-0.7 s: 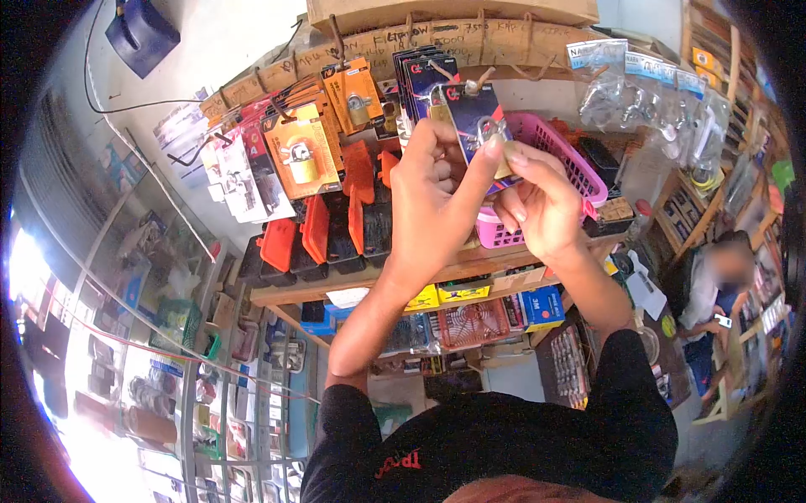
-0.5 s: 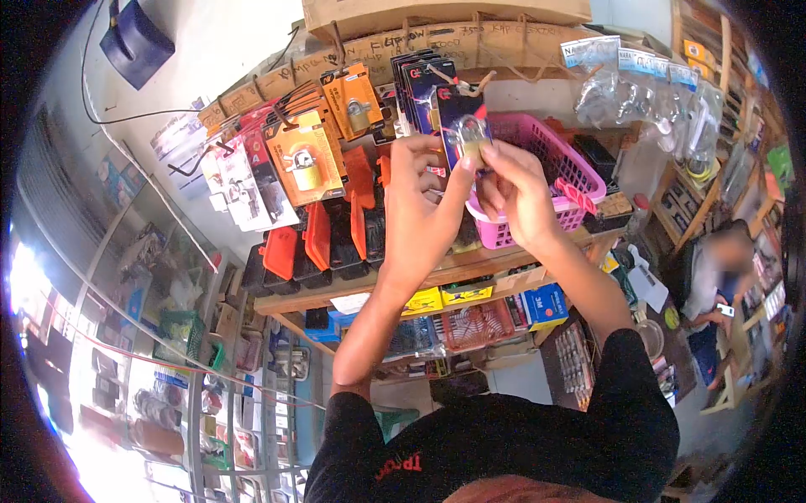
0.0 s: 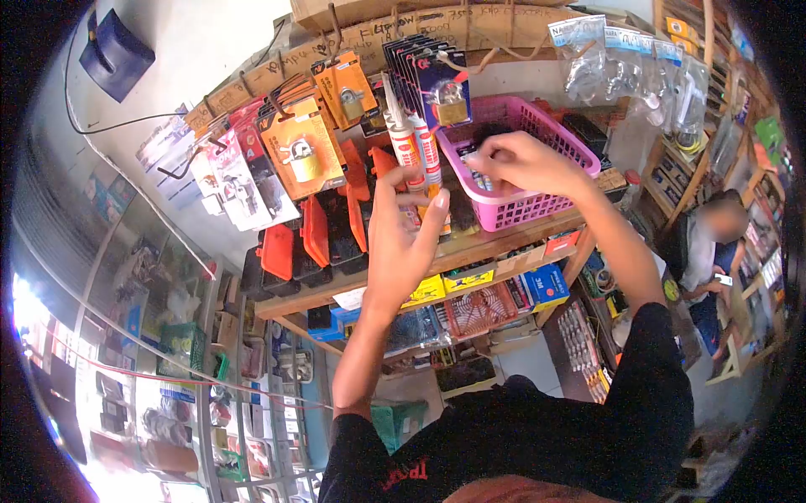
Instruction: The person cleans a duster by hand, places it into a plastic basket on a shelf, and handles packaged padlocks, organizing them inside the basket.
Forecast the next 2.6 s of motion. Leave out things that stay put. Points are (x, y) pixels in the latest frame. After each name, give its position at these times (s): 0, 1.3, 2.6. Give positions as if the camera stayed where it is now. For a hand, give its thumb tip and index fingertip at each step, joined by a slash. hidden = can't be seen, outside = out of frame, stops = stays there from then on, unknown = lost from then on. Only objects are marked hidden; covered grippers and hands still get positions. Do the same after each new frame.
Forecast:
black duster with pink handle: (497, 136) (547, 122) (545, 126)
left hand: (443, 197)/(414, 173) (507, 150)/(498, 149) (484, 145)/(476, 147)
right hand: (477, 164)/(486, 174) (590, 110)/(571, 104) (569, 118)/(558, 119)

